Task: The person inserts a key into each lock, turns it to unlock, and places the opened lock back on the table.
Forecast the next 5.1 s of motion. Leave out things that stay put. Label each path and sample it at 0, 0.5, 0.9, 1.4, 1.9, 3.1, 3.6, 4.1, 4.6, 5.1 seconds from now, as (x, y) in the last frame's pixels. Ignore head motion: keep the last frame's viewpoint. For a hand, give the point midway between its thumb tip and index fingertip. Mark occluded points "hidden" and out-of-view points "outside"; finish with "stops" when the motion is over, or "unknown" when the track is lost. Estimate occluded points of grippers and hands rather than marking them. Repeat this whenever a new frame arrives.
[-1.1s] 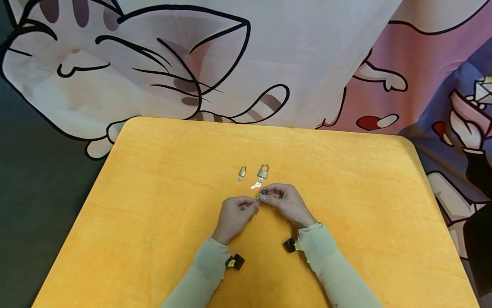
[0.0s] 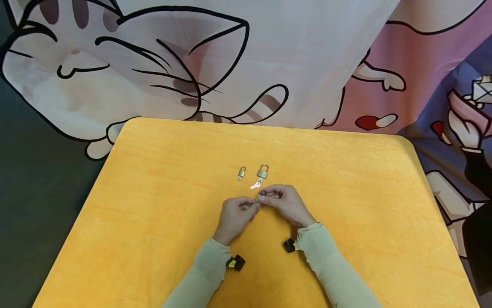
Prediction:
small brass padlock with key: (258, 198) (259, 197) (259, 197) (258, 197) (258, 197) (259, 196) (267, 193) (275, 178) (281, 174) (281, 174)
right hand: (258, 198) (258, 196) (258, 196) (258, 197) (257, 197) (259, 195) (267, 189) (274, 175) (281, 170) (287, 183)

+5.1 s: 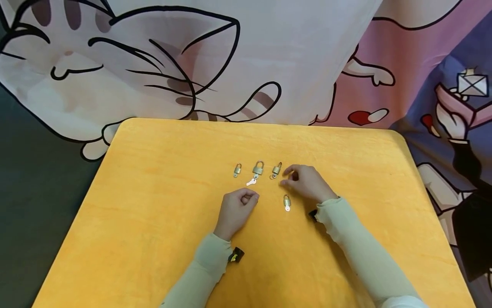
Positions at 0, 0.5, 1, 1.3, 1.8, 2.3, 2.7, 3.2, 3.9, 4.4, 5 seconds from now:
small brass padlock with key: (287, 203) (286, 203) (282, 203) (273, 201) (262, 200) (260, 199) stops
left hand: (258, 197) (268, 200) (274, 210) (273, 212) (262, 209) (258, 208) (261, 207) (262, 208) (262, 205) (261, 208) (261, 209)
right hand: (282, 179) (282, 201) (278, 204) (273, 197) (259, 198) (258, 196) stops

